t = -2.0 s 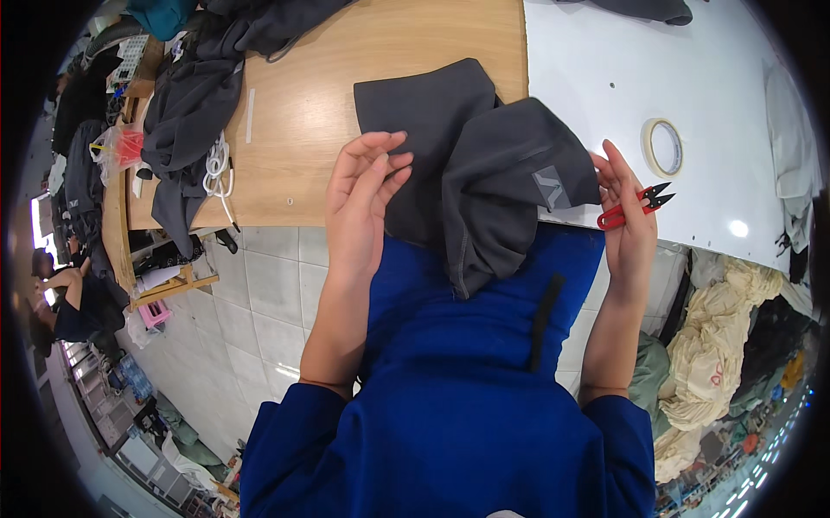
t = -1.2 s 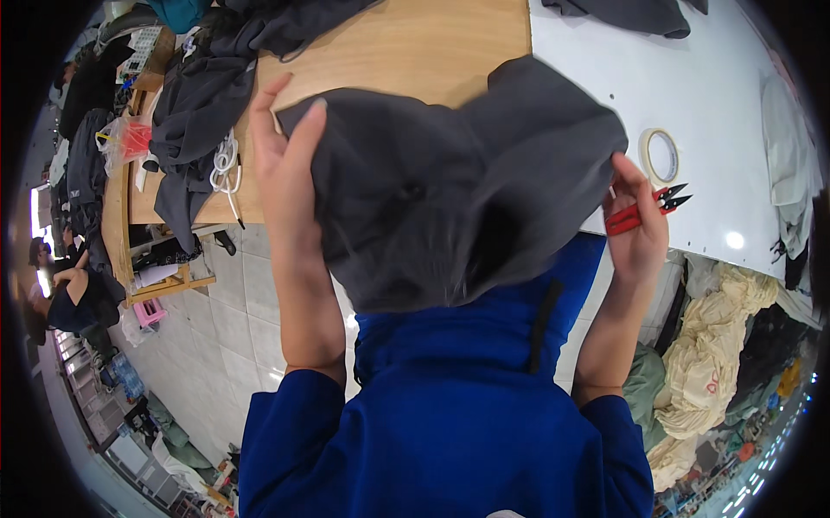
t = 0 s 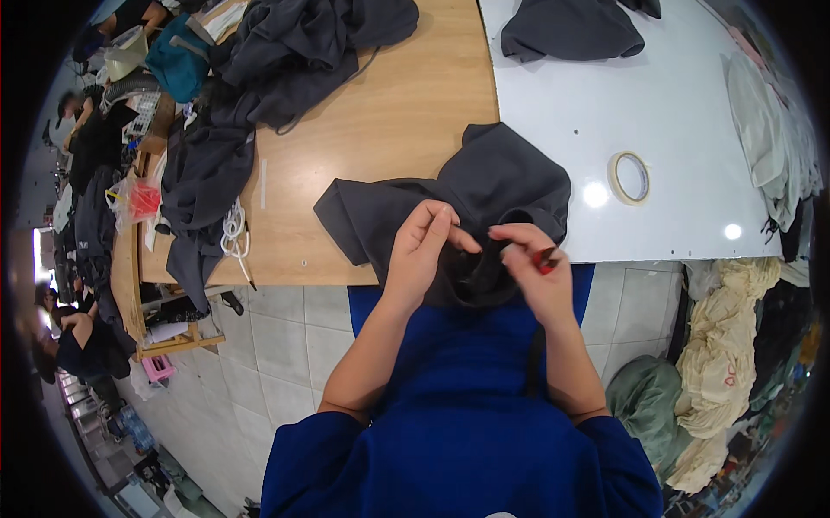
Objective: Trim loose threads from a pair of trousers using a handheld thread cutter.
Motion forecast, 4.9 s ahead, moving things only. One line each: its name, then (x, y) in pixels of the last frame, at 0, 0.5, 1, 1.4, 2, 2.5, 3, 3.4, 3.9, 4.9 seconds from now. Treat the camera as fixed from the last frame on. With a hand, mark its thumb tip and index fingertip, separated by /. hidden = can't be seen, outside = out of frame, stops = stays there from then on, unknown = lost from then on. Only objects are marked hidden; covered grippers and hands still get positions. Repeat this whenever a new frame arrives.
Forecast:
dark grey short trousers: (460, 214) (456, 218) (439, 208) (442, 205) (443, 205) (443, 207) (444, 215) stops
red thread cutter: (543, 260) (529, 247) (547, 252) (521, 281) (524, 318) (531, 288) (536, 257) (532, 260) (531, 260) (602, 247)
left hand: (446, 212)/(457, 219) (446, 268)/(432, 253) (464, 310)/(461, 304) (459, 278)/(471, 274) (448, 269)/(473, 260) (442, 268)/(464, 253) (456, 285)/(473, 264) (461, 287)/(477, 267) (463, 288)/(477, 269) (437, 267)/(445, 241)
right hand: (509, 245)/(496, 230) (512, 228)/(503, 202) (521, 234)/(510, 219) (492, 277)/(489, 250) (488, 291)/(498, 273) (522, 284)/(519, 256) (524, 276)/(502, 255) (524, 279)/(497, 256) (522, 277)/(497, 257) (579, 239)/(595, 224)

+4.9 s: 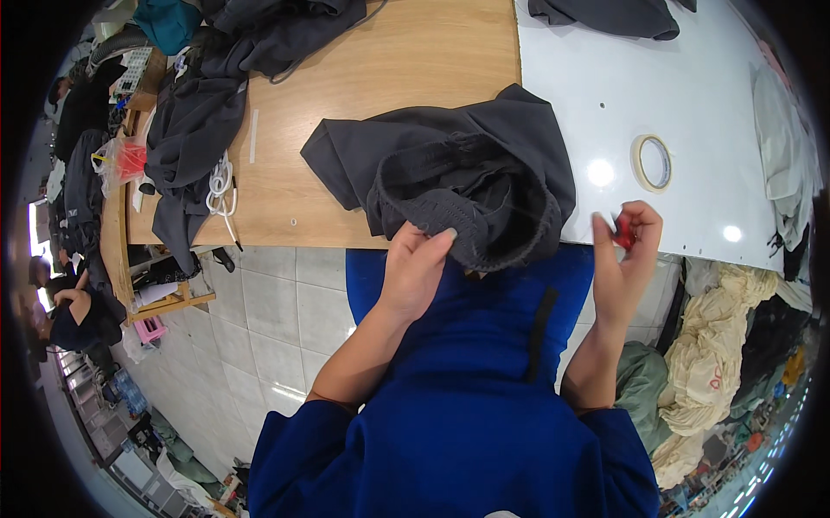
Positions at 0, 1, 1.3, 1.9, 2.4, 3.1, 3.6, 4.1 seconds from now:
red thread cutter: (624, 233) (530, 242) (531, 244) (531, 243) (556, 255) (546, 341) (523, 330) (558, 273)
left hand: (441, 234)/(452, 205) (470, 243)/(476, 219) (470, 245)/(477, 218) (474, 248)/(480, 223) (473, 244)/(477, 219) (469, 240)/(470, 213) (445, 225)/(469, 216) (464, 232)/(473, 211)
right hand: (600, 220)/(619, 207) (522, 247)/(530, 222) (523, 252)/(531, 226) (525, 249)/(532, 223) (514, 269)/(545, 239) (500, 325)/(509, 314) (495, 305)/(495, 297) (507, 280)/(531, 219)

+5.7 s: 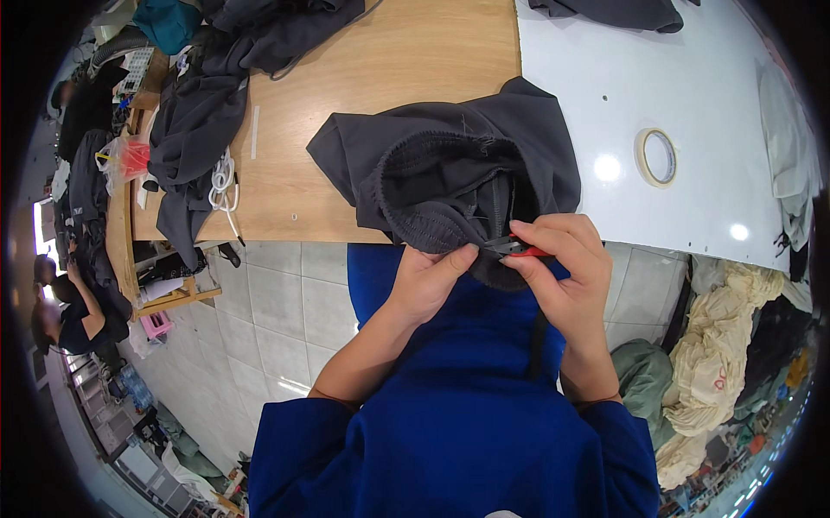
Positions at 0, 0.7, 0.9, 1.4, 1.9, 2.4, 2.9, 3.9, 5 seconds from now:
red thread cutter: (521, 249) (530, 242) (534, 237) (522, 258) (525, 259) (520, 263) (547, 250) (513, 349) (577, 234)
left hand: (466, 252)/(472, 221) (483, 267)/(482, 239) (466, 243)/(476, 223) (466, 251)/(469, 233) (470, 254)/(466, 236) (479, 260)/(473, 239) (442, 242)/(467, 220) (450, 249)/(445, 268) (452, 208)/(477, 196)
right hand: (512, 261)/(520, 228) (515, 260)/(519, 222) (514, 255)/(517, 211) (519, 266)/(520, 236) (524, 266)/(525, 241) (518, 270)/(519, 244) (540, 258)/(538, 235) (480, 349)/(504, 332) (554, 247)/(569, 204)

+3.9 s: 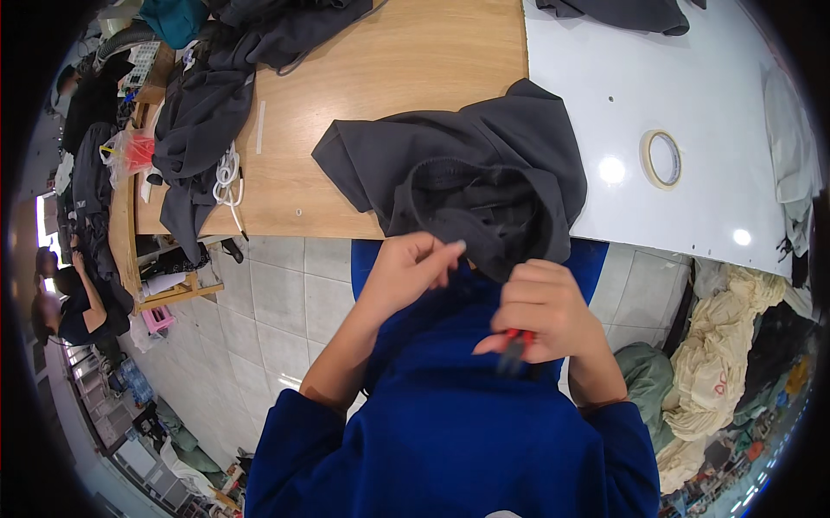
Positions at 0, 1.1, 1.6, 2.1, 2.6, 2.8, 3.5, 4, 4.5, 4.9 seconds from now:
red thread cutter: (516, 347) (582, 233) (551, 232) (544, 239) (542, 240) (541, 242) (536, 242) stops
left hand: (455, 246)/(450, 265) (458, 204)/(482, 194) (466, 226)/(473, 200) (470, 234)/(473, 202) (471, 236)/(474, 201) (471, 236)/(474, 201) (471, 238)/(474, 205) (477, 240)/(476, 203) stops
right hand: (484, 347)/(507, 330) (558, 245)/(575, 202) (540, 238)/(553, 209) (543, 246)/(551, 222) (540, 250)/(547, 224) (538, 252)/(546, 225) (536, 252)/(543, 228) (541, 246)/(545, 217) (538, 244)/(537, 217) (541, 246)/(542, 222)

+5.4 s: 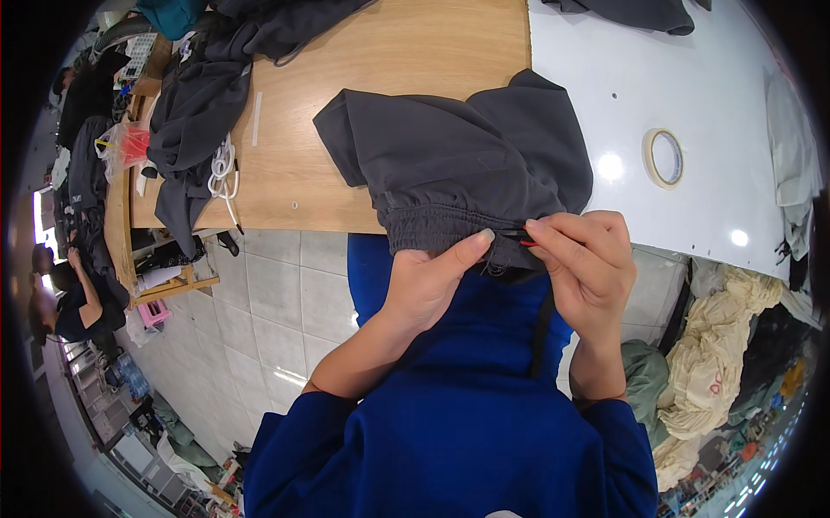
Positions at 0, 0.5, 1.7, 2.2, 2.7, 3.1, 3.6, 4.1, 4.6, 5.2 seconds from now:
red thread cutter: (528, 240) (518, 309) (542, 249) (542, 246) (542, 250) (542, 254) (541, 259) (537, 268) (549, 258) (545, 254)
left hand: (479, 238)/(482, 204) (470, 221)/(491, 202) (483, 230)/(482, 197) (481, 226)/(481, 196) (485, 231)/(489, 209) (485, 230)/(488, 206) (481, 232)/(491, 213) (490, 241)/(500, 228) (489, 240)/(492, 216) (489, 243)/(492, 215)
right hand: (535, 249)/(535, 224) (504, 277)/(501, 242) (536, 262)/(546, 222) (536, 260)/(545, 219) (537, 261)/(544, 222) (533, 271)/(537, 245) (528, 271)/(540, 232) (523, 272)/(540, 239) (537, 269)/(554, 230) (534, 266)/(548, 226)

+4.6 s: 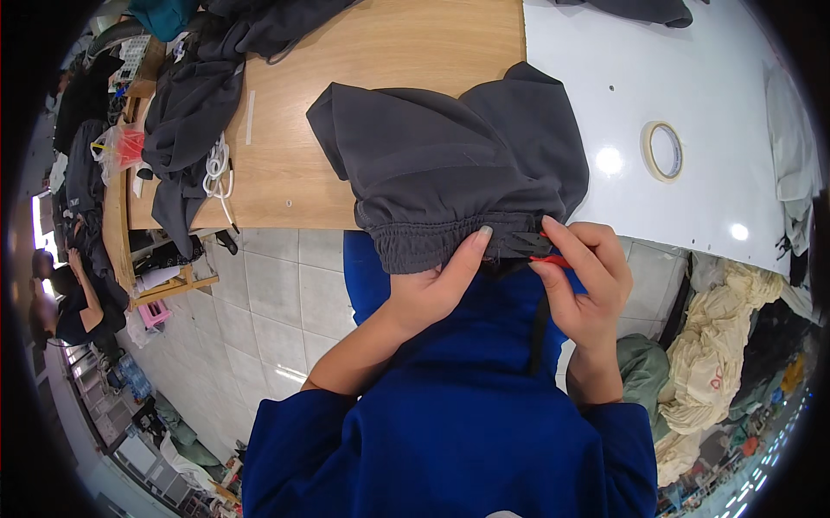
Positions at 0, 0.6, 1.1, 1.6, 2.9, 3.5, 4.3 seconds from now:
red thread cutter: (545, 254) (540, 249) (538, 257) (530, 257) (527, 258) (536, 255) (540, 286)
left hand: (482, 236)/(485, 212) (483, 239)/(485, 210) (488, 237)/(493, 214) (487, 239)/(493, 220) (487, 233)/(493, 227) (485, 232)/(492, 215) (478, 236)/(491, 208)
right hand: (532, 265)/(549, 225) (529, 262)/(542, 221) (522, 267)/(538, 232) (525, 270)/(537, 233) (523, 269)/(532, 234) (531, 267)/(544, 231) (500, 270)/(520, 221)

